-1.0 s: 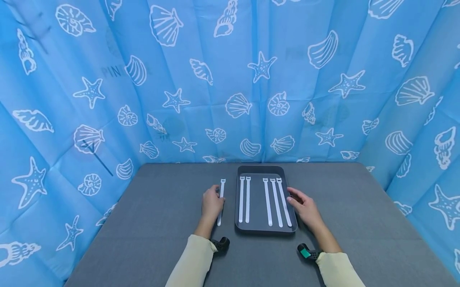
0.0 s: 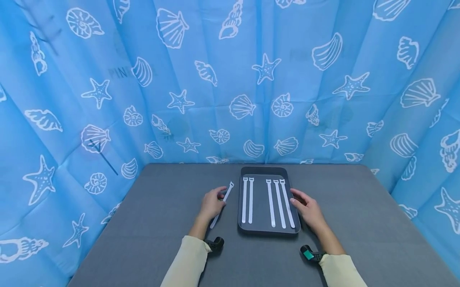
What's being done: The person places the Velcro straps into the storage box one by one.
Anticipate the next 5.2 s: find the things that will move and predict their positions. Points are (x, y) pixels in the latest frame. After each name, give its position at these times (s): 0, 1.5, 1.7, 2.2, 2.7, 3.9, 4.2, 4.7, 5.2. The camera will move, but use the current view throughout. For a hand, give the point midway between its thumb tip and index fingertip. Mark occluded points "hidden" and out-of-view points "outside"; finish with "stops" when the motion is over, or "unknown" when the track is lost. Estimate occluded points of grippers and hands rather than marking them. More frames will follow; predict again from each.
white Velcro strap: (223, 204) (224, 200) (225, 196) (236, 186) (251, 186) (266, 205) (266, 204) (265, 202) (262, 202)
left hand: (230, 195) (233, 189) (235, 187) (243, 180) (257, 181) (272, 197) (272, 198) (272, 201) (269, 202)

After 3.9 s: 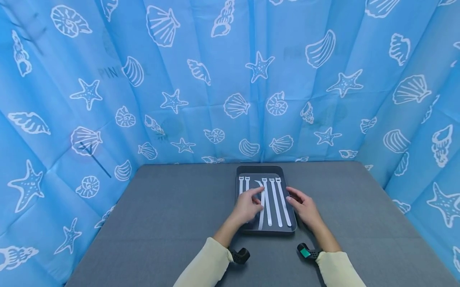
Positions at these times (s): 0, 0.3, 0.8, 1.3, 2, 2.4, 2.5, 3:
left hand: (268, 196) (268, 197) (268, 200) (265, 201) (265, 204) stops

